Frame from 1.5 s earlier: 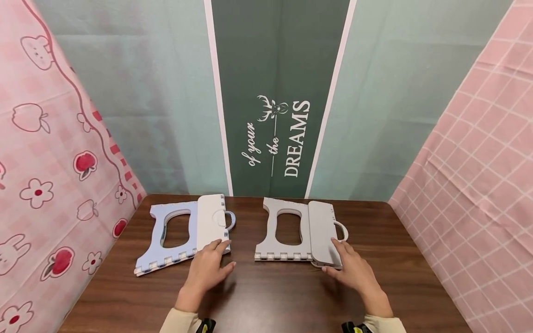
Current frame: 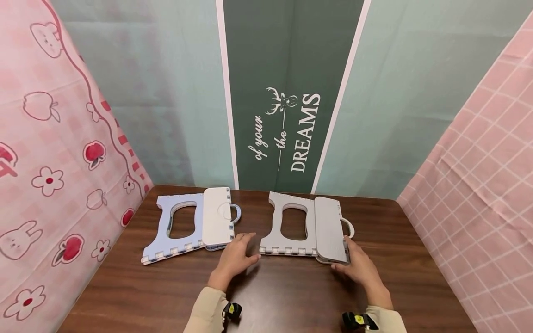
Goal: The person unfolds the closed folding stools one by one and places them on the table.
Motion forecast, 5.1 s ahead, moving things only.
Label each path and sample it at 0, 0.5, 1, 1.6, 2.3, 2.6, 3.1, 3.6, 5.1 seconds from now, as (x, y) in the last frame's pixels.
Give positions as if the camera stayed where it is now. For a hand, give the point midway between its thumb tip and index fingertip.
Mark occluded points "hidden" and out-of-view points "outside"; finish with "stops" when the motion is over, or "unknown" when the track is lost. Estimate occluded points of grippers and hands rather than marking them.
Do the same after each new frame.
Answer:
gray folding stool: (310, 227) (310, 227) (310, 227) (310, 227) (310, 229) (310, 229) (313, 227) (317, 227) (324, 225)
left hand: (261, 246) (266, 245) (273, 246) (277, 247) (276, 250) (275, 250) (278, 251) (281, 254) (288, 261)
right hand: (347, 253) (348, 254) (348, 255) (348, 257) (348, 260) (348, 260) (352, 257) (358, 253) (368, 247)

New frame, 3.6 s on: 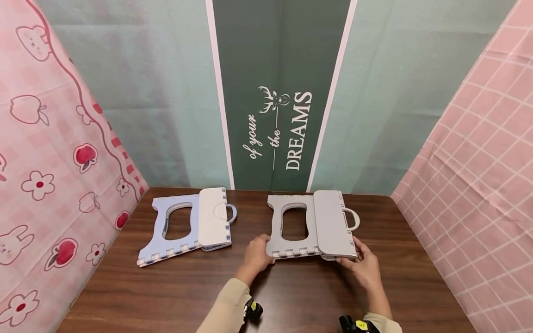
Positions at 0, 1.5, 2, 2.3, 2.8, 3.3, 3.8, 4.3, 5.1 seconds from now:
gray folding stool: (312, 225) (318, 223) (320, 221) (323, 221) (326, 221) stops
left hand: (277, 253) (284, 259) (290, 261) (294, 264) (299, 267) (302, 269) (307, 271) (311, 272) (318, 274)
right hand: (353, 250) (363, 244) (365, 241) (368, 239) (370, 238) (369, 238) (368, 238) (368, 238) (360, 234)

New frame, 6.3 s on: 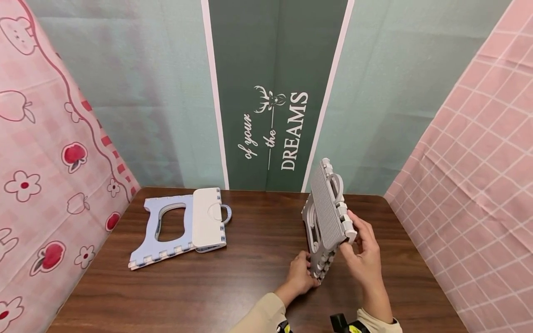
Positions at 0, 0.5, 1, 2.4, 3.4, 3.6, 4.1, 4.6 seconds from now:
left hand: (322, 275) (322, 275) (321, 272) (326, 266) stops
right hand: (355, 229) (353, 231) (353, 231) (350, 232) (346, 245) (345, 249) (348, 252) (343, 260)

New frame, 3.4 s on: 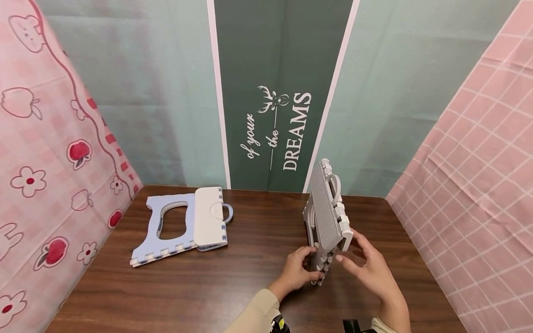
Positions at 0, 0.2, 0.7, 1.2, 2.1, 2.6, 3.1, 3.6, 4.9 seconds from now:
right hand: (348, 245) (346, 249) (349, 253) (344, 261) (334, 262) (335, 263) (335, 262) (336, 259) (350, 259)

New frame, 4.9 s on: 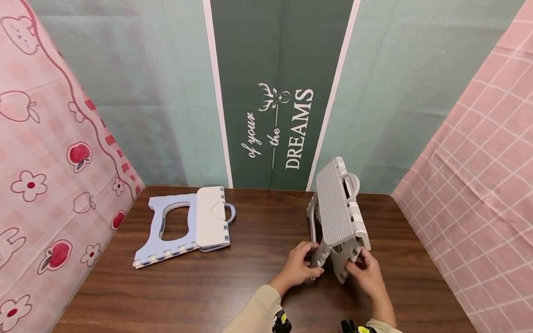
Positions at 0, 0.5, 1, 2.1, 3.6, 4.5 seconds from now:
gray folding stool: (336, 219) (338, 220) (340, 221) (345, 222) (348, 223) (350, 224)
right hand: (355, 259) (357, 259) (361, 260) (370, 261) (375, 260) (377, 263)

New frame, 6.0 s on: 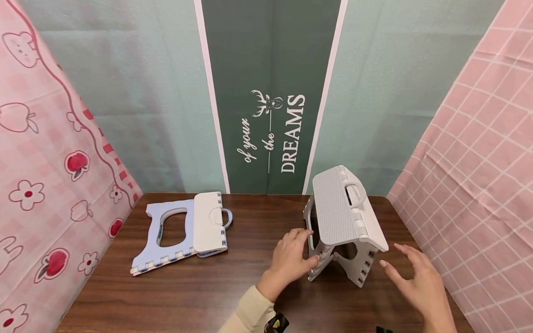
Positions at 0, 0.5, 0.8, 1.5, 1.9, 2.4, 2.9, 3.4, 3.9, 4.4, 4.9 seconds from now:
left hand: (321, 246) (328, 243) (334, 242) (353, 242) (357, 242) (354, 240) stops
right hand: (398, 256) (397, 252) (388, 249) (378, 239) (375, 236) (373, 235) (371, 236) (372, 237) (370, 239) (367, 240) (366, 242)

